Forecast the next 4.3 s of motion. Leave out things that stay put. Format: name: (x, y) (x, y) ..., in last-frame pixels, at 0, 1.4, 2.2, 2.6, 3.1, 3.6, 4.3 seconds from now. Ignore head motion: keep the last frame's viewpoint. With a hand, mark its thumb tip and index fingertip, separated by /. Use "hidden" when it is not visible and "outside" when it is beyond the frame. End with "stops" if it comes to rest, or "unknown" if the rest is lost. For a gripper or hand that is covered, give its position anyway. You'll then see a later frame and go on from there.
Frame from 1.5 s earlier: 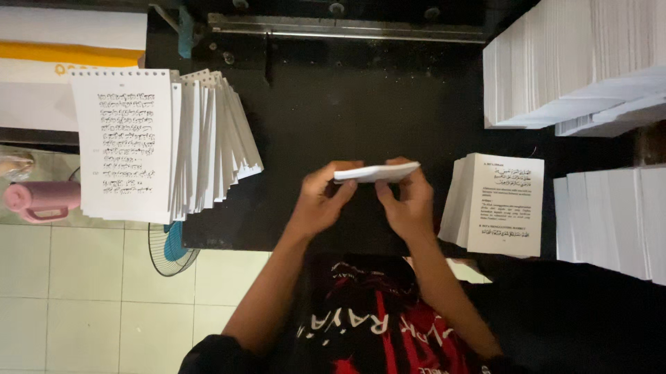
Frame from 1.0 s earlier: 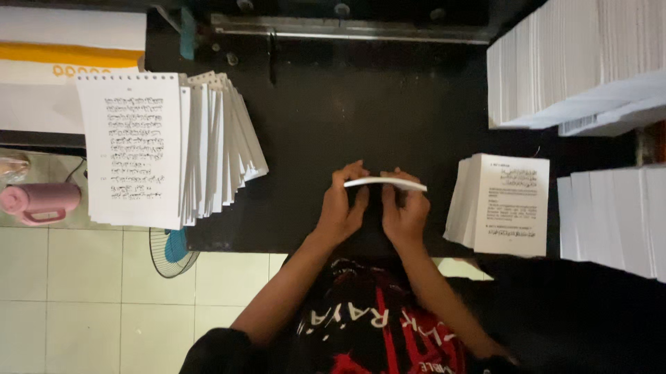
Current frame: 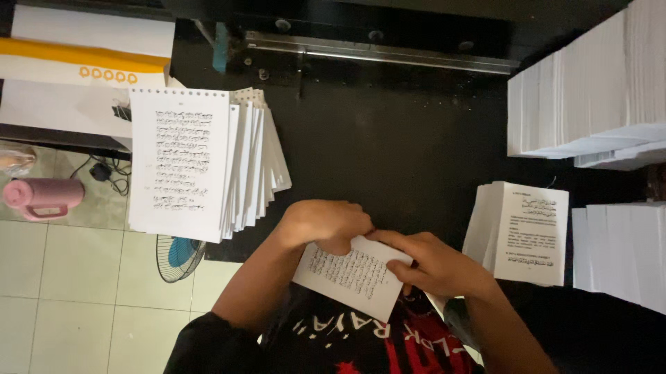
bundle of printed pages: (352, 274) (329, 76) (328, 76) (332, 91) (383, 174) (308, 242) (187, 145)
left hand: (346, 248)/(355, 246) (360, 269)/(355, 237) (363, 268)/(353, 239) (364, 265)/(355, 242) (327, 226)/(366, 193) outside/(320, 270) (287, 187)/(215, 172)
right hand: (392, 268)/(372, 243) (340, 103)/(354, 87) (340, 103)/(355, 86) (347, 118)/(364, 98) (409, 213)/(431, 178) (477, 266)/(447, 237) (602, 271)/(600, 267)

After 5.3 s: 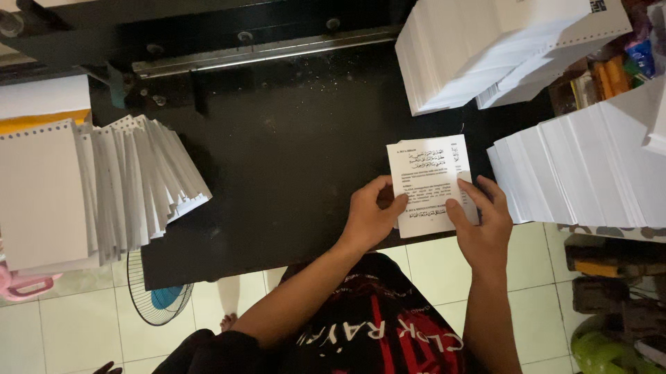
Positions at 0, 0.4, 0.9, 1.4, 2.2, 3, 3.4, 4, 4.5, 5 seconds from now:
bundle of printed pages: (429, 187) (375, 171) (328, 190) (321, 183) (243, 118) (220, 79) (225, 85) (256, 181) (156, 257) (24, 183)
left hand: (407, 204)/(404, 190) (356, 194)/(357, 176) (304, 203)/(299, 196) (289, 204)/(286, 194) (258, 219)/(248, 205) (272, 229)/(263, 211) (268, 227)/(261, 208) (213, 228)/(236, 194) (129, 354)/(169, 221) (80, 183)/outside
right hand: (449, 209)/(462, 188) (419, 206)/(461, 176) (321, 205)/(319, 196) (313, 200)/(316, 188) (251, 145)/(268, 118) (228, 106)/(243, 83) (237, 107)/(254, 83) (274, 204)/(288, 162) (321, 244)/(321, 189) (452, 196)/(439, 177)

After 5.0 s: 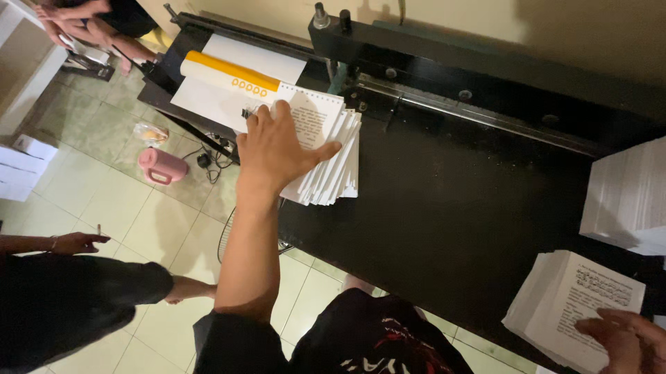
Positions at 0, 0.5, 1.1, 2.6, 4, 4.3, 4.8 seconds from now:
bundle of printed pages: (302, 130) (287, 135) stops
bundle of printed pages: (588, 312) (588, 312) (591, 315) (601, 332) (464, 236) (433, 197) (413, 145)
left hand: (340, 150)/(282, 110) (534, 311)/(521, 271) (548, 324)/(543, 295) (544, 319)/(558, 301) (442, 238)/(440, 232) (424, 222)/(427, 213) (389, 238)/(383, 217)

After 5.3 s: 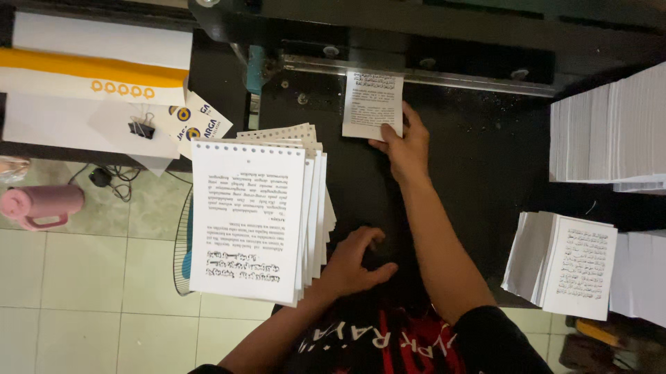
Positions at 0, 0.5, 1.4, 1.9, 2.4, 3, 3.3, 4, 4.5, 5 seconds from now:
bundle of printed pages: (374, 102) (374, 100) (407, 152) (441, 269) (260, 209) (250, 218) stops
bundle of printed pages: (579, 267) (579, 267) (579, 267) (579, 267) (579, 267) (579, 267) (577, 269) (563, 267) (497, 228) (458, 240)
left hand: (396, 271)/(385, 241) (398, 270)/(387, 243) (382, 252)/(381, 234) (419, 346)/(463, 321) (342, 278)/(265, 265) (540, 291)/(522, 252) (584, 298)/(562, 260) (561, 285)/(547, 261) (492, 259)/(491, 245) (467, 257)/(464, 249)
right hand: (387, 131)/(404, 109) (388, 129)/(407, 107) (424, 194)/(449, 161) (484, 318)/(502, 275) (660, 314)/(642, 302) (618, 304)/(632, 286) (617, 306)/(632, 289) (598, 305)/(621, 287) (569, 291)/(639, 267) (460, 251)/(472, 235)

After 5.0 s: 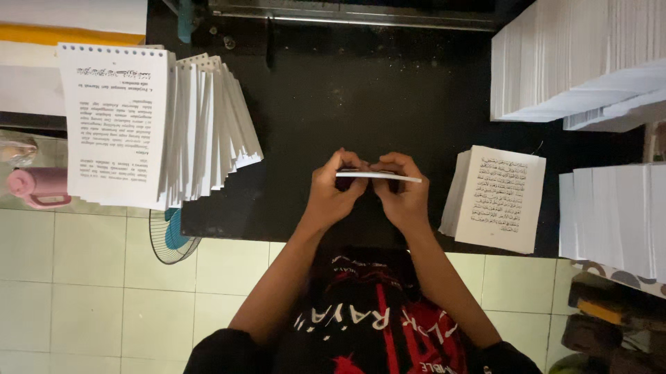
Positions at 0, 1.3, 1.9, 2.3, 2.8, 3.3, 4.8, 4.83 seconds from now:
bundle of printed pages: (379, 176) (327, 130) (304, 69) (295, 47) (296, 42) (297, 44) (308, 205) (279, 226)
left hand: (369, 182)/(363, 173) (324, 164)/(321, 149) (316, 188)/(304, 168) (319, 194)/(310, 168) (322, 198)/(315, 172) (323, 195)/(316, 175) (268, 314)/(305, 215) (254, 340)/(282, 207)
right hand: (374, 183)/(382, 165) (341, 179)/(366, 141) (313, 105)/(338, 75) (300, 81)/(326, 51) (302, 72)/(328, 43) (303, 74)/(329, 45) (356, 259)/(374, 186) (362, 260)/(376, 184)

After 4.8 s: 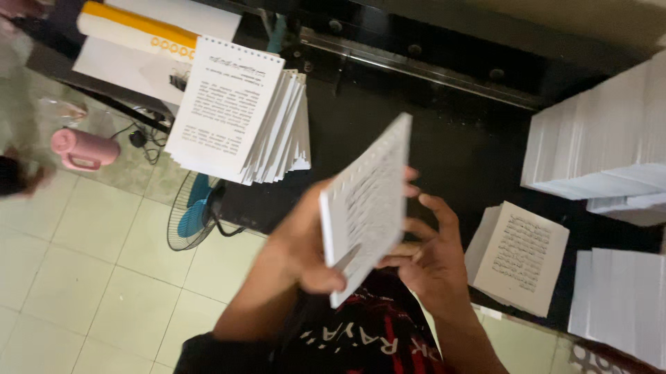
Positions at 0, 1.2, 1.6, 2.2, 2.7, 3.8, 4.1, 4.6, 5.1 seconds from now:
bundle of printed pages: (366, 208) (218, 105) stops
bundle of printed pages: (521, 258) (521, 258) (515, 257) (441, 211) (426, 215) (378, 159) (374, 119) (366, 89) (369, 89)
left hand: (336, 289)/(379, 191) (427, 222)/(423, 188) (503, 259)/(499, 239) (427, 221)/(434, 207) (420, 224)/(416, 215) (377, 179)/(375, 171) (355, 203)/(346, 193) (359, 224)/(348, 208) (363, 223)/(350, 210)
right hand: (408, 265)/(429, 206) (560, 293)/(581, 282) (529, 291)/(560, 277) (458, 244)/(521, 220) (428, 223)/(438, 214) (390, 196)/(416, 167) (378, 149)/(403, 128) (365, 115)/(391, 98) (366, 107)/(392, 90)

